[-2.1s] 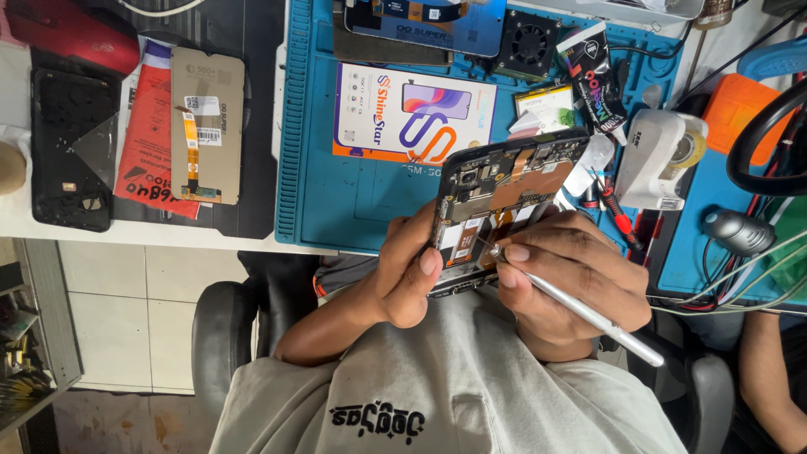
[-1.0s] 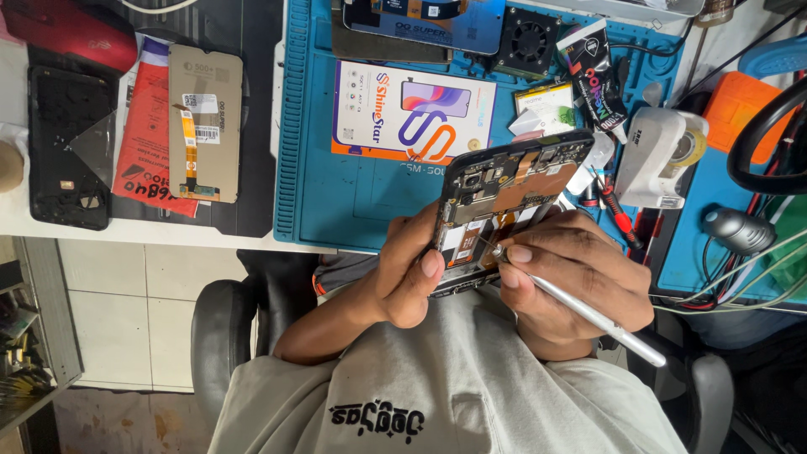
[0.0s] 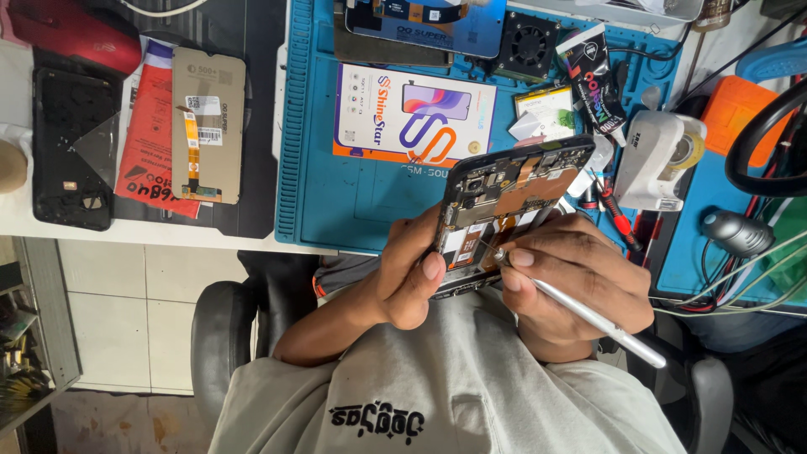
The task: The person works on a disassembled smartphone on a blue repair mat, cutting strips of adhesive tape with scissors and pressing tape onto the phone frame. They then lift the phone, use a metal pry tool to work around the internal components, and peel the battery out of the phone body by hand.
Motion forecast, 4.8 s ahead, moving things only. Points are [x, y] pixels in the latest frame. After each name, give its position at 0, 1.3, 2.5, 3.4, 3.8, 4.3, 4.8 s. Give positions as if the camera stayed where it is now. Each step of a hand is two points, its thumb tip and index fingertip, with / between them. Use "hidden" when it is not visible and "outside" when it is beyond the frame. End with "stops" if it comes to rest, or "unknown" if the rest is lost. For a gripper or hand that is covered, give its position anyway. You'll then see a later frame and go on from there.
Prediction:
opened smartphone chassis: [502, 212] [496, 218] [495, 189] [417, 150] [412, 179] [428, 189] [429, 194]
silver precision knife pry tool: [576, 308] [571, 315] [538, 279] [599, 253] [538, 283] [528, 278] [520, 266]
left hand: [439, 257]/[468, 194] [433, 261]/[466, 201] [440, 260]/[461, 198] [447, 177]/[394, 100] [452, 173]/[446, 144] [464, 215]/[415, 146] [459, 227]/[403, 156]
right hand: [504, 270]/[525, 247] [490, 280]/[512, 260] [476, 236]/[506, 242] [578, 183]/[585, 147] [504, 259]/[530, 239] [487, 237]/[508, 225] [474, 225]/[496, 210]

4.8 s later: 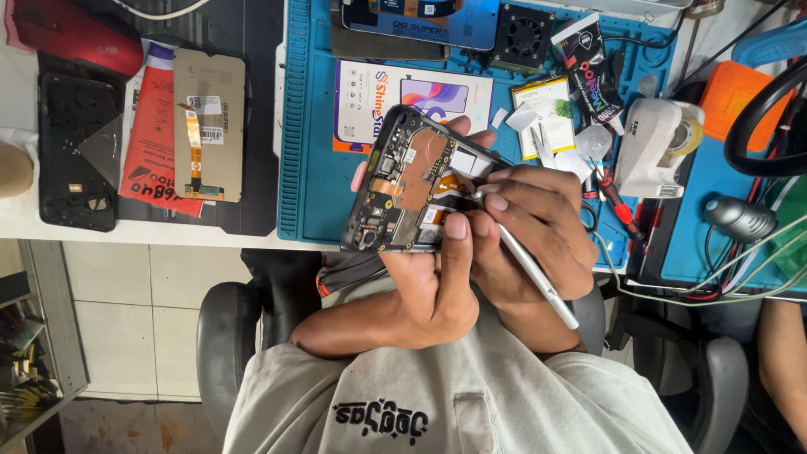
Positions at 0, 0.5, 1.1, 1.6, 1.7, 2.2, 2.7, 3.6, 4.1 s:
opened smartphone chassis: [426, 184] [427, 176] [427, 174] [425, 174] [425, 174] [429, 170] stops
left hand: [457, 216]/[400, 146] [457, 213]/[383, 147] [458, 214]/[377, 154] [455, 215]/[375, 153] [454, 215]/[374, 153] [458, 211]/[377, 148] [464, 208]/[379, 145] [464, 208]/[385, 144] [468, 211]/[391, 135]
right hand: [472, 214]/[494, 199] [471, 203]/[491, 192] [473, 200]/[492, 194] [468, 202]/[487, 192] [467, 202]/[489, 192] [469, 198]/[491, 188] [475, 201]/[497, 188] stops

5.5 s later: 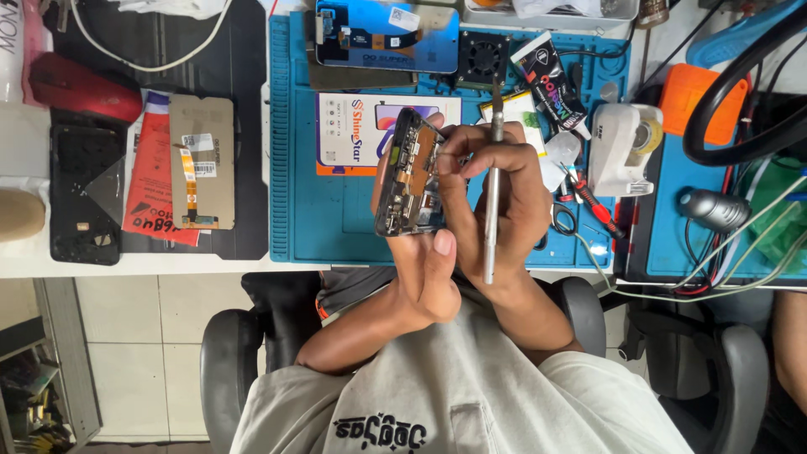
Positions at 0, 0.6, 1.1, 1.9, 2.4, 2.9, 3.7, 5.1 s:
opened smartphone chassis: [414, 177] [417, 179] [399, 145] [393, 140] [394, 134] [397, 130] [405, 204] [415, 178]
silver precision knife pry tool: [493, 189] [497, 192] [461, 165] [454, 160] [456, 146] [525, 154] [523, 279] [500, 226]
left hand: [447, 234]/[415, 140] [443, 234]/[399, 145] [387, 208]/[391, 128] [384, 197]/[390, 116] [379, 181]/[378, 114] [340, 147]/[382, 87] [279, 191]/[347, 104] [373, 238]/[355, 128]
right hand: [445, 159]/[472, 163] [445, 154]/[466, 156] [440, 133]/[447, 140] [420, 126]/[430, 128] [430, 121]/[434, 128] [518, 121]/[515, 103] [480, 232]/[495, 226] [457, 187]/[479, 180]

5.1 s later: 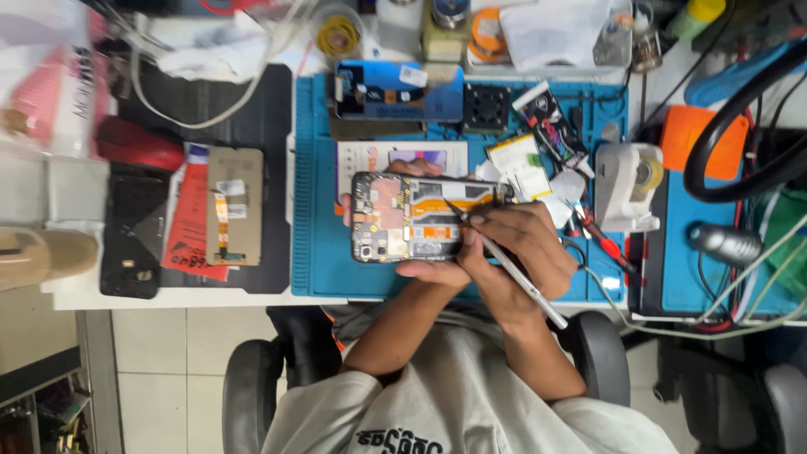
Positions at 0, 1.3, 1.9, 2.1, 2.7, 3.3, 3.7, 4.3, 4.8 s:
left hand: [387, 275]/[371, 173] [408, 265]/[389, 167] [402, 271]/[386, 173] [401, 270]/[392, 170] [398, 278]/[369, 184] [403, 285]/[363, 194] stops

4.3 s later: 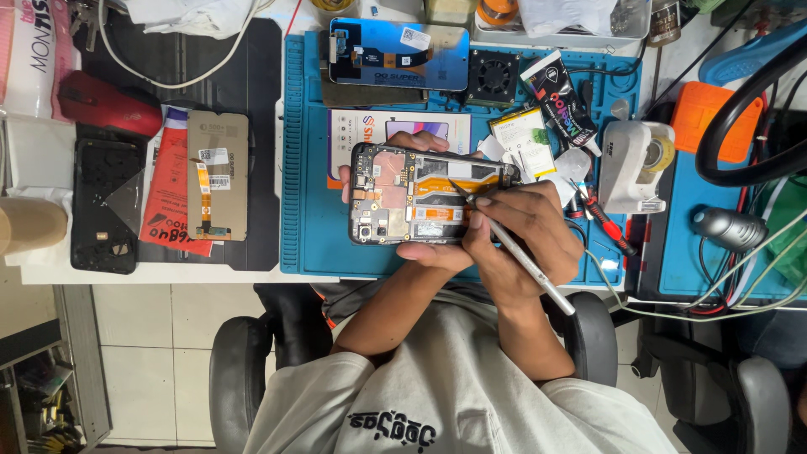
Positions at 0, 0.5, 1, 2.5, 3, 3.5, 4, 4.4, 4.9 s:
opened smartphone chassis: [425, 195] [426, 195] [428, 196] [436, 174] [417, 167] [426, 190] [412, 172] [364, 163] [356, 163]
silver precision knife pry tool: [513, 247] [517, 247] [520, 247] [510, 338] [522, 249] [566, 214] [502, 231] [473, 238] [510, 227]
left hand: [400, 261]/[352, 166] [398, 264]/[354, 163] [396, 262]/[361, 159] [420, 233]/[388, 115] [388, 210]/[399, 123] [399, 210]/[368, 141] [345, 162]/[415, 118] [293, 141]/[361, 102] [300, 198]/[316, 110]
right hand: [473, 210]/[490, 202] [475, 208]/[492, 202] [476, 207]/[493, 202] [483, 177]/[486, 179] [511, 139]/[508, 143] [526, 181]/[539, 170] [494, 242]/[478, 212] [481, 255]/[464, 243] [489, 223]/[472, 203]

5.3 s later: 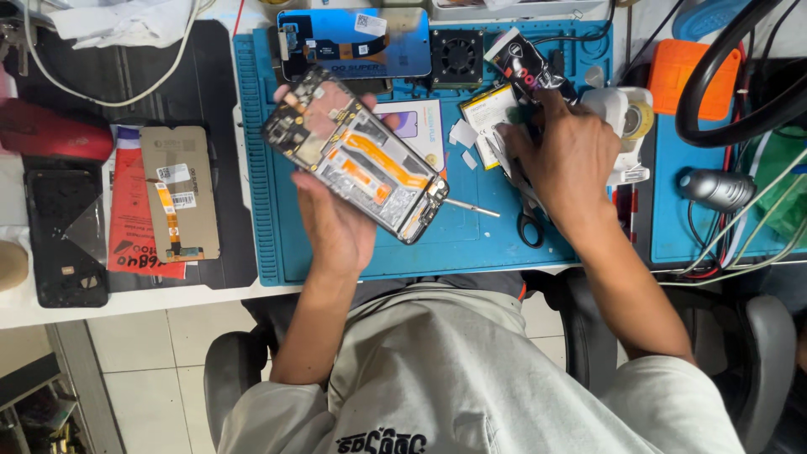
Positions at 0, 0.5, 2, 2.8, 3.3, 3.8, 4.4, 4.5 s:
opened smartphone chassis: [356, 155] [402, 131] [431, 134] [436, 130] [438, 127] [438, 132] [442, 136] [443, 137]
yellow-edged phone battery with green pull tab: [493, 120] [525, 97] [445, 165] [449, 165] [449, 166] stops
left hand: [293, 180]/[307, 96] [339, 131]/[391, 75] [392, 161]/[409, 104] [413, 159]/[410, 99] [415, 159]/[412, 98] [415, 163]/[411, 100] [424, 168]/[419, 112] [425, 168]/[419, 112]
right hand: [507, 129]/[537, 100] [550, 101]/[562, 86] [483, 170]/[497, 138] [487, 169]/[501, 139] [484, 168]/[500, 138] [473, 176]/[498, 161] [467, 185]/[500, 156] [467, 184]/[501, 156]

